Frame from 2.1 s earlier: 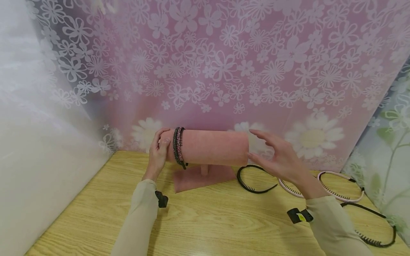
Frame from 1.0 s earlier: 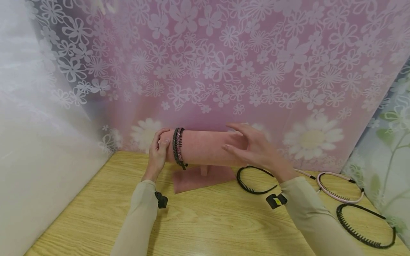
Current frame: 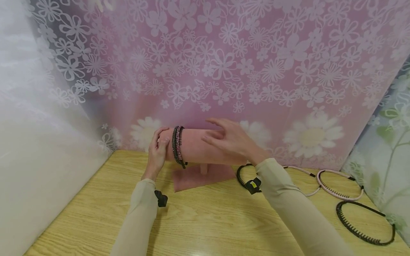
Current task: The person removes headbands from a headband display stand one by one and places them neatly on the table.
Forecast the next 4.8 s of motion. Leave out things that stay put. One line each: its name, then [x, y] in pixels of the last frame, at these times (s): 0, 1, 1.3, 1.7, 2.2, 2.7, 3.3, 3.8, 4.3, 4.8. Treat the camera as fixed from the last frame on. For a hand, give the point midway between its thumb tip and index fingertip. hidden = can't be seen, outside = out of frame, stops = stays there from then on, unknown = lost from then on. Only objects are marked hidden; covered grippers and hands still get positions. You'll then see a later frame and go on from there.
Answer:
pink patterned toothed headband: [179, 145] [179, 145] [179, 145] [179, 145] [180, 145] [183, 144] [184, 145] [186, 144] [190, 145] [195, 145]
right hand: [209, 129] [189, 127] [186, 127] [184, 128] [184, 131] [187, 135] [188, 138] [189, 138] [193, 139] [198, 139]

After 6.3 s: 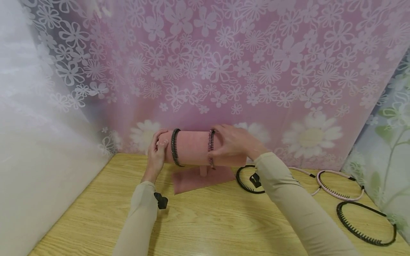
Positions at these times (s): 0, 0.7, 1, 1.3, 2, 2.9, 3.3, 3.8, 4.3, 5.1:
pink patterned toothed headband: [211, 147] [218, 148] [221, 148] [223, 148] [227, 149] [233, 149] [237, 149] [241, 149] stops
right hand: [214, 141] [221, 141] [224, 141] [226, 142] [230, 142] [235, 142] [238, 142] [241, 142] [245, 143] [248, 149]

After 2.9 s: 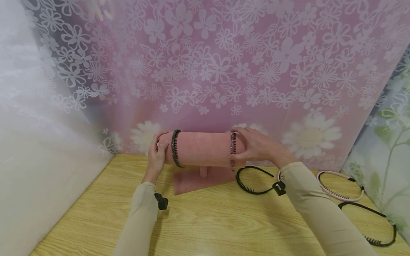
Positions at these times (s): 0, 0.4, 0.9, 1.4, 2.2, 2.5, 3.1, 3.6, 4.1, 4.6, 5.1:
pink patterned toothed headband: [233, 150] [236, 150] [241, 149] [244, 149] [244, 149] [245, 148] [248, 147] [257, 147] [264, 156] [274, 167] [282, 177]
right hand: [235, 143] [238, 143] [241, 143] [245, 144] [247, 150] [250, 152] [255, 152] [265, 154] [273, 165] [281, 179] [287, 190]

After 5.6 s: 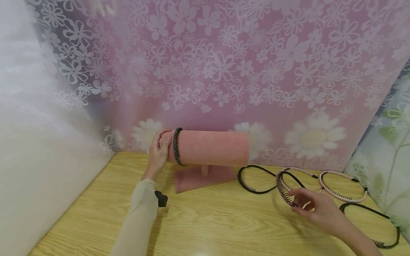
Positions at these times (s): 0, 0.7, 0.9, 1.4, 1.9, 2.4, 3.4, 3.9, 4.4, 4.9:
pink patterned toothed headband: [291, 188] [298, 206] [301, 211] [310, 217] [318, 220] stops
right hand: [293, 202] [300, 220] [303, 225] [312, 231] [316, 234] [315, 223] [298, 182] [288, 169] [277, 159] [265, 149]

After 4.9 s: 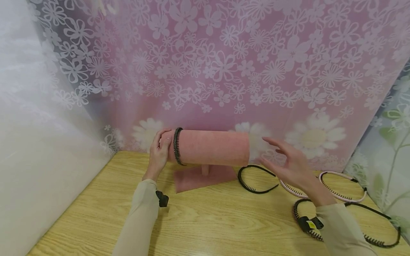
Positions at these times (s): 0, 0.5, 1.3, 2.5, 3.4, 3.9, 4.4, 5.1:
right hand: [265, 149] [254, 141] [233, 135] [209, 132] [194, 135] [189, 134] [184, 135] [181, 136]

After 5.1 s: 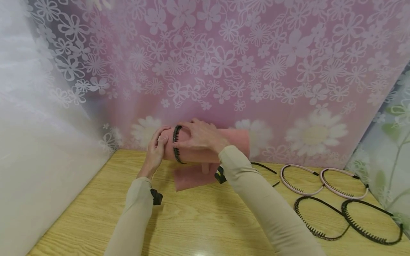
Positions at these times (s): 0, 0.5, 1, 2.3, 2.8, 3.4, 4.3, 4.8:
black toothed headband: [176, 144] [178, 144] [180, 145] [189, 145] [193, 145] [199, 145] [207, 145] [213, 145]
right hand: [181, 134] [182, 133] [184, 134] [193, 135] [196, 135] [202, 136] [211, 135] [216, 136]

